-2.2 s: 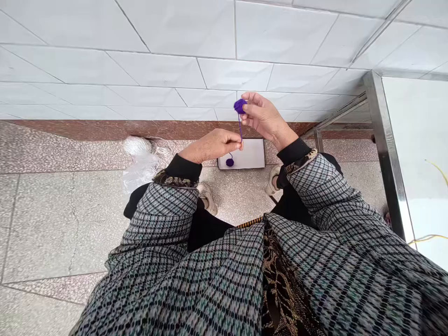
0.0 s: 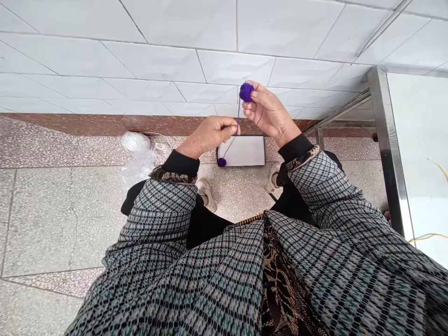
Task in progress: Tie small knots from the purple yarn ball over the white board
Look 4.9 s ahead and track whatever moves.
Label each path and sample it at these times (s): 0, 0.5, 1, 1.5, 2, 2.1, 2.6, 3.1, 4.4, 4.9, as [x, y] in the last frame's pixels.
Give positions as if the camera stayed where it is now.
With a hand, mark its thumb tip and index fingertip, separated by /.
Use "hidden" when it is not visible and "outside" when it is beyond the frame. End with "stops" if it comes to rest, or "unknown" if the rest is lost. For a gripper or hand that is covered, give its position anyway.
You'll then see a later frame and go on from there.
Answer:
larger purple yarn ball: [246, 92] [247, 93] [234, 122] [234, 124] [233, 125] [238, 105] [235, 116] [233, 125] [235, 138] [237, 119]
left hand: [235, 128]/[235, 136] [242, 130]/[241, 140] [226, 120]/[226, 127] [224, 118]/[224, 126] [222, 119]/[223, 127] [228, 125]/[228, 132] [224, 122]/[226, 130] [223, 122]/[224, 130] [224, 122]/[224, 129] [237, 137]/[236, 143]
right hand: [236, 87]/[244, 86] [236, 91]/[247, 91] [228, 132]/[232, 118] [228, 128]/[232, 118] [230, 132]/[232, 121] [231, 109]/[238, 102] [229, 122]/[234, 114] [230, 130]/[232, 120] [235, 147]/[232, 135] [230, 124]/[238, 115]

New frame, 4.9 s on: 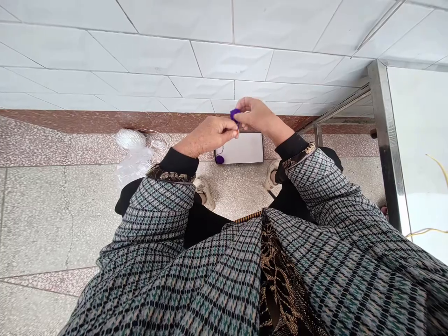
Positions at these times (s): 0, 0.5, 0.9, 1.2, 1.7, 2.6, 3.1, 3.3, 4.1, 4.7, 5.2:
larger purple yarn ball: [235, 116] [234, 102] [232, 113] [236, 109] [236, 99] [231, 135] [233, 130] [238, 96] [232, 110] [229, 121] [233, 133]
left hand: [235, 134]/[234, 140] [231, 126]/[228, 133] [222, 119]/[223, 126] [235, 134]/[234, 141] [229, 126]/[229, 133] [222, 120]/[222, 126] [226, 123]/[226, 129] [224, 121]/[225, 128] [231, 125]/[231, 132] [220, 116]/[221, 121] [223, 121]/[224, 125]
right hand: [228, 121]/[236, 111] [228, 106]/[237, 99] [226, 116]/[232, 106] [229, 114]/[235, 103] [227, 102]/[234, 97] [230, 141]/[230, 126] [230, 138]/[231, 123] [226, 102]/[236, 93] [224, 117]/[233, 108] [225, 130]/[228, 115] [230, 139]/[231, 125]

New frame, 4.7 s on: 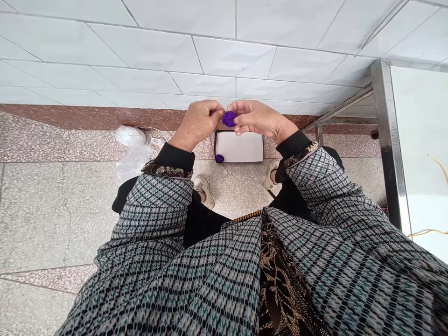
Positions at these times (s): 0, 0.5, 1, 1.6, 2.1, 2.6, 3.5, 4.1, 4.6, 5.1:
larger purple yarn ball: [230, 119] [233, 131] [234, 130] [233, 132] [235, 121] [240, 104] [237, 140] [238, 137] [239, 151] [237, 120]
left hand: [221, 114]/[222, 120] [224, 119]/[225, 123] [228, 123]/[229, 129] [225, 124]/[222, 131] [230, 128]/[227, 137] [236, 143]/[235, 150] [224, 141]/[222, 149] [224, 141]/[224, 148] [227, 146]/[226, 152] [233, 151]/[232, 159]
right hand: [225, 128]/[228, 113] [231, 137]/[232, 123] [233, 135]/[234, 121] [233, 138]/[233, 124] [234, 126]/[232, 116] [233, 108]/[245, 103] [236, 146]/[235, 132] [236, 144]/[237, 130] [241, 157]/[238, 147] [232, 125]/[235, 115]

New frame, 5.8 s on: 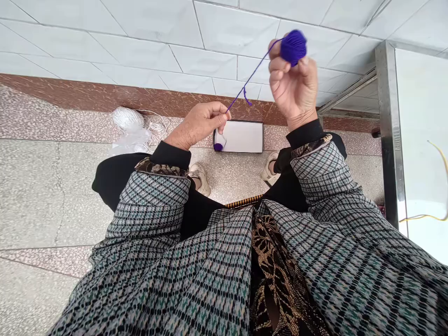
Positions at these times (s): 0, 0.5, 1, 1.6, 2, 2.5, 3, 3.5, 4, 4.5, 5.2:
larger purple yarn ball: [293, 48] [265, 74] [237, 95] [233, 124] [237, 115] [238, 89] [240, 85] [242, 99] [240, 122] [242, 85] [245, 77]
left hand: [228, 119]/[229, 123] [217, 114]/[214, 111] [238, 107]/[239, 112] [226, 112]/[224, 119] [233, 124]/[232, 131] [233, 127]/[232, 134] [230, 128]/[230, 135] [223, 117]/[223, 124] [232, 128]/[228, 137] [232, 128]/[228, 137] [231, 124]/[229, 131]
right hand: [274, 31]/[277, 42] [239, 89]/[244, 81] [228, 96]/[239, 91] [233, 131]/[231, 117] [229, 115]/[236, 105] [236, 93]/[241, 86] [235, 88]/[242, 82] [233, 99]/[237, 96] [242, 128]/[238, 117] [233, 89]/[241, 80] [239, 83]/[248, 76]

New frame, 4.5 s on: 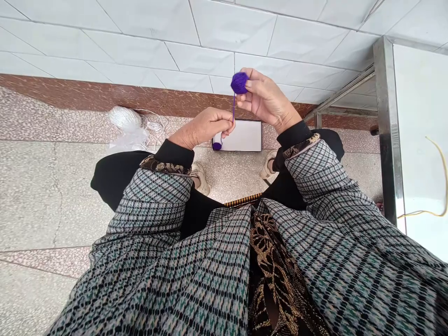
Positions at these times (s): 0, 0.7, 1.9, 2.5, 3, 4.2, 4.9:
larger purple yarn ball: [239, 83] [243, 75] [238, 93] [236, 91] [233, 106] [234, 126] [238, 118]
left hand: [230, 127]/[226, 135] [229, 122]/[227, 130] [222, 118]/[222, 125] [221, 117]/[220, 124] [219, 116]/[219, 122] [228, 126]/[227, 132] [230, 130]/[230, 136]
right hand: [230, 86]/[238, 77] [236, 80]/[245, 73] [231, 92]/[234, 86] [224, 93]/[234, 91] [227, 115]/[230, 101] [235, 133]/[232, 124] [235, 125]/[235, 114]

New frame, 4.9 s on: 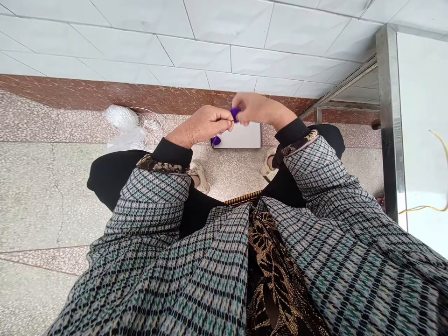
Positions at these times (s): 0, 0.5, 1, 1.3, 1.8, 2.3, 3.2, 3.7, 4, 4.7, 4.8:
larger purple yarn ball: [235, 114] [241, 109] [236, 106] [236, 104] [234, 117] [244, 97] [239, 89] [231, 102] [238, 105] [231, 129] [229, 111]
left hand: [227, 127]/[227, 133] [223, 99]/[218, 106] unknown
right hand: [233, 121]/[232, 110] [230, 111]/[235, 105] [231, 109]/[231, 103] [231, 105]/[233, 101] [230, 123]/[232, 114] [245, 104]/[238, 97] [237, 95]/[239, 86] [223, 106]/[230, 97] [233, 110]/[235, 99] [231, 129]/[228, 115] [229, 116]/[228, 103]

